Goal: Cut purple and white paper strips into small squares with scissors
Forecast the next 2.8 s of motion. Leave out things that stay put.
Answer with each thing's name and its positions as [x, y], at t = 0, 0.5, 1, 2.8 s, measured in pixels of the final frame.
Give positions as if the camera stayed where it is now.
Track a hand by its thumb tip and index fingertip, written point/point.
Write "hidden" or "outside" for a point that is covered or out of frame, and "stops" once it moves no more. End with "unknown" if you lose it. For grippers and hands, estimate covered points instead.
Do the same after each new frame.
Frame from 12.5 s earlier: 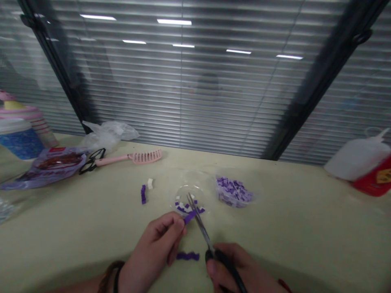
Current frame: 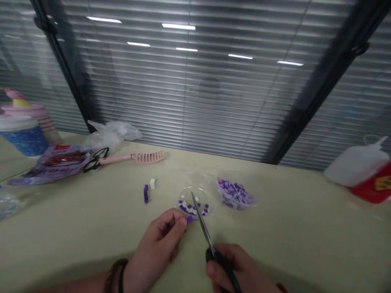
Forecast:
black-handled scissors: [211, 247] [210, 251] [208, 254] [206, 256]

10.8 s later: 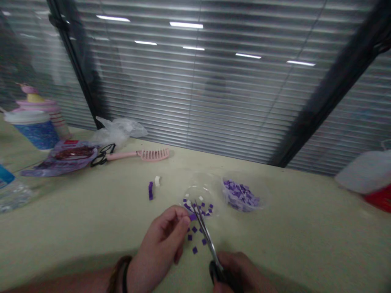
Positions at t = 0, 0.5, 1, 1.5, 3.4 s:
black-handled scissors: hidden [211, 258] [223, 255] [249, 245] [233, 258]
purple paper strip: [192, 217] [196, 226] hidden hidden hidden
left hand: [194, 215]/[188, 229] [199, 221]/[190, 235] [201, 235]/[193, 240] [170, 174]/[165, 181] outside

